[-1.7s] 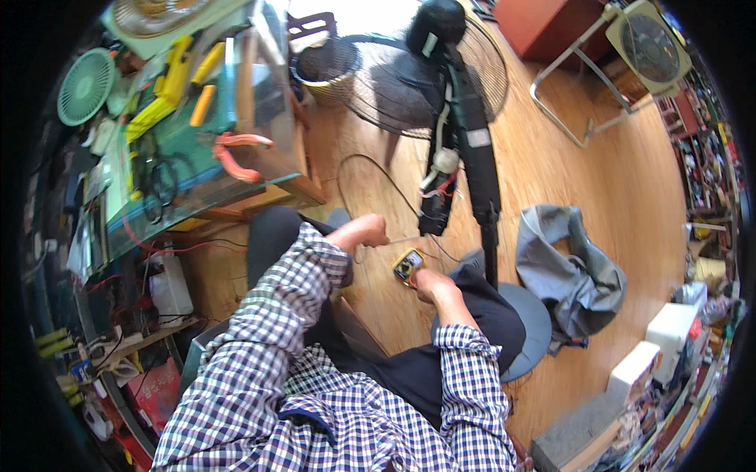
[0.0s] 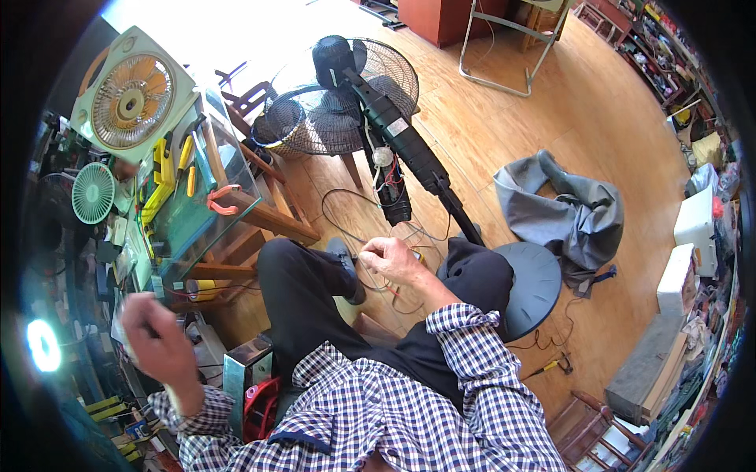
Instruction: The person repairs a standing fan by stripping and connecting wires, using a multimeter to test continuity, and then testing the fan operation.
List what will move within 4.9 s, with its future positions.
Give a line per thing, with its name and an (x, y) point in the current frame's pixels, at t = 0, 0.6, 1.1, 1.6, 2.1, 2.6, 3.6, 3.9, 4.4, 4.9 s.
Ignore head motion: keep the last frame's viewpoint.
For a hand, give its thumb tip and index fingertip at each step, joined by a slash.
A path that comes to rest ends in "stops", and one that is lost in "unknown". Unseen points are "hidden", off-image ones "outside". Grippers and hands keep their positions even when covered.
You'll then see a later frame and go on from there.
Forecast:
black-handled scissors: (156, 240) (393, 215) (406, 208) (399, 214) (401, 215) (403, 215) (400, 214) (404, 212) (411, 205) (414, 206)
left hand: (148, 302)/(142, 291) (402, 253)/(397, 254) (380, 197)/(375, 191) (389, 191)/(388, 197) (387, 184)/(381, 199) (387, 190)/(390, 198) stops
right hand: (364, 257)/(363, 257) (401, 226)/(393, 212) (404, 211)/(397, 213) (410, 213)/(391, 227) (400, 222)/(392, 234) (402, 242)/(416, 225) (408, 244)/(417, 225) (415, 239)/(420, 221) (429, 229)/(427, 211) (432, 229)/(426, 208)

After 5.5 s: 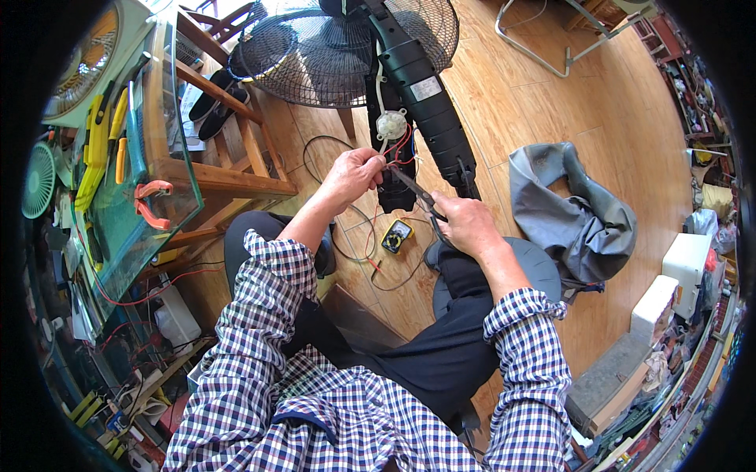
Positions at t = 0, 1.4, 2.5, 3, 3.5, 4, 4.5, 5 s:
black-handled scissors: (426, 199) (405, 152) (420, 212) (419, 213) (417, 211) stops
right hand: (436, 218)/(437, 193) (397, 164)/(404, 145) (412, 226)/(426, 218) (412, 225)/(425, 219) (412, 223)/(424, 218) (418, 218)/(427, 214) (411, 223)/(426, 212) (410, 218)/(424, 214)

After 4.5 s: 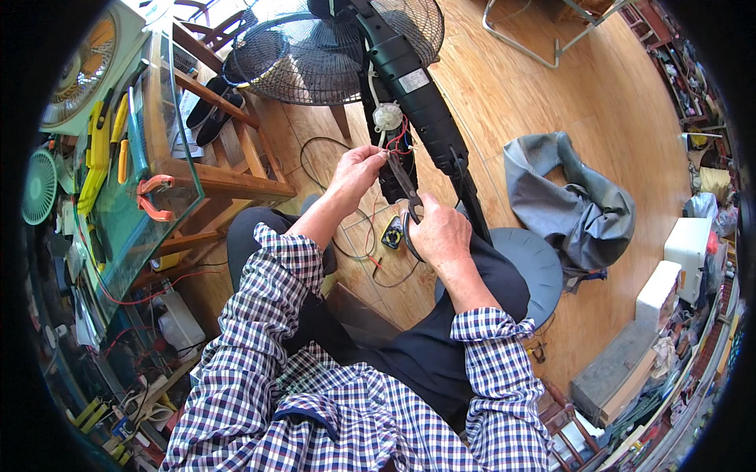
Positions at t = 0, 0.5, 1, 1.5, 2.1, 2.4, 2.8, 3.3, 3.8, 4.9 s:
black-handled scissors: (413, 201) (413, 198) (410, 200) (411, 200) (426, 189) (424, 188) (422, 187) (409, 169) (294, 160) (121, 225)
left hand: (387, 152)/(390, 156) (388, 154)/(391, 157) (382, 144)/(385, 160) (383, 144)/(387, 159) (388, 160)/(381, 159) (379, 155)/(374, 151) (379, 154)/(378, 151) (387, 179)/(393, 172) (305, 173)/(312, 166) (359, 184)/(358, 165)
right hand: (409, 213)/(424, 203) (408, 209)/(422, 205) (404, 211)/(419, 209) (412, 208)/(420, 208) (410, 186)/(423, 193) (407, 186)/(420, 194) (407, 184)/(421, 191) (391, 179)/(411, 161) (382, 176)/(390, 144) (442, 143)/(438, 142)

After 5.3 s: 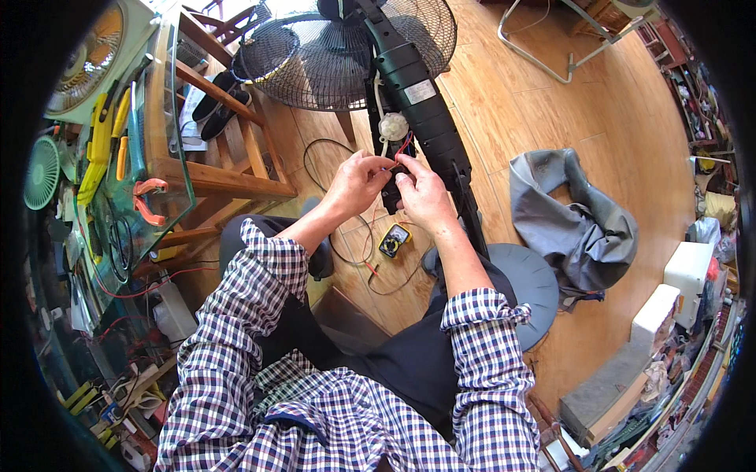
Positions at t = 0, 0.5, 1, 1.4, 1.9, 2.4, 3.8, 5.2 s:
left hand: (387, 174)/(388, 164) (384, 181)/(379, 169) (387, 169)/(382, 163) (377, 163)/(378, 160) (377, 168)/(374, 166) (377, 163)/(377, 164) (377, 169)/(376, 165) (374, 156)/(377, 164)
right hand: (397, 173)/(397, 159) (403, 168)/(402, 167) (405, 170)/(405, 168) (420, 170)/(417, 169) (422, 174)/(430, 177) (397, 174)/(396, 167) (399, 163)/(396, 160) (414, 145)/(408, 135)

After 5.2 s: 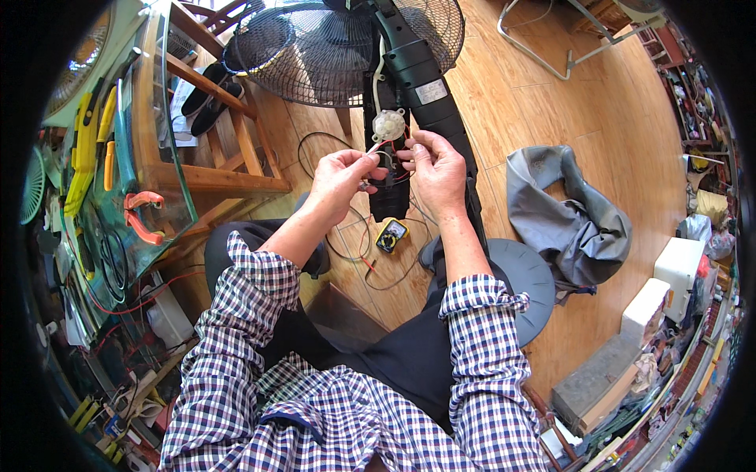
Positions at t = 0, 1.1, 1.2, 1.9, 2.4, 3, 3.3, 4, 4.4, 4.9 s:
red multimeter probe: (370, 269) (370, 269) (370, 269) (370, 269) (370, 269) hidden hidden (390, 215) (391, 201) (393, 199)
black multimeter probe: (365, 261) (365, 261) (365, 261) (365, 261) (365, 261) hidden hidden (400, 212) (398, 217) (436, 191)
left hand: (374, 153)/(377, 161) (367, 152)/(364, 159) (367, 153)/(364, 160) (348, 160)/(349, 166) (350, 251)/(349, 253) (356, 280)/(356, 277) (358, 285)/(355, 286) (391, 228)/(384, 232) (398, 207)/(400, 210) (401, 205)/(400, 209)
right hand: (416, 142)/(410, 132) (416, 154)/(412, 146) (418, 155)/(413, 145) (465, 145)/(463, 135) (507, 158)/(511, 150) (573, 202)/(571, 188) (587, 201)/(583, 186) (418, 215)/(420, 210) (391, 227)/(398, 204) (438, 199)/(435, 186)

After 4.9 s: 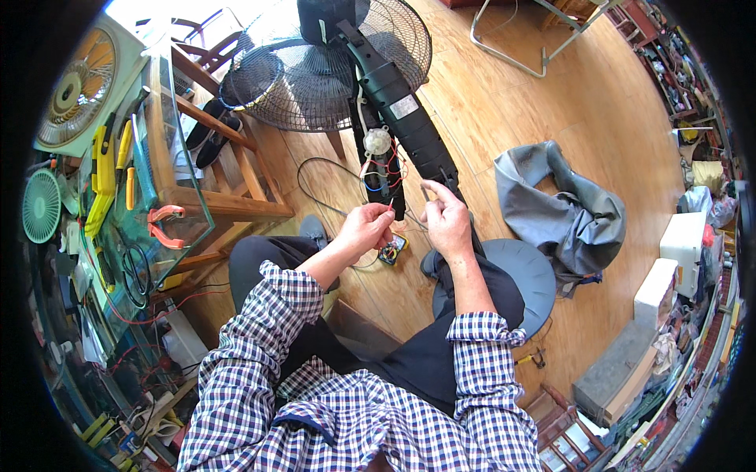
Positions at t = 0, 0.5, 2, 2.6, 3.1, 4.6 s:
red multimeter probe: (389, 209) (399, 212) (387, 223) (397, 243) (389, 223) (375, 178)
black multimeter probe: (426, 195) (439, 192) (443, 192) (439, 184) (428, 192) (426, 188)
left hand: (396, 212)/(396, 218) (391, 216)/(400, 215) (379, 220)/(384, 211) (394, 244)/(407, 233) (392, 239)/(394, 234) (376, 197)/(380, 183)
right hand: (430, 203)/(425, 191) (434, 193)/(438, 186) (429, 187)/(429, 189) (423, 180)/(425, 179) stops

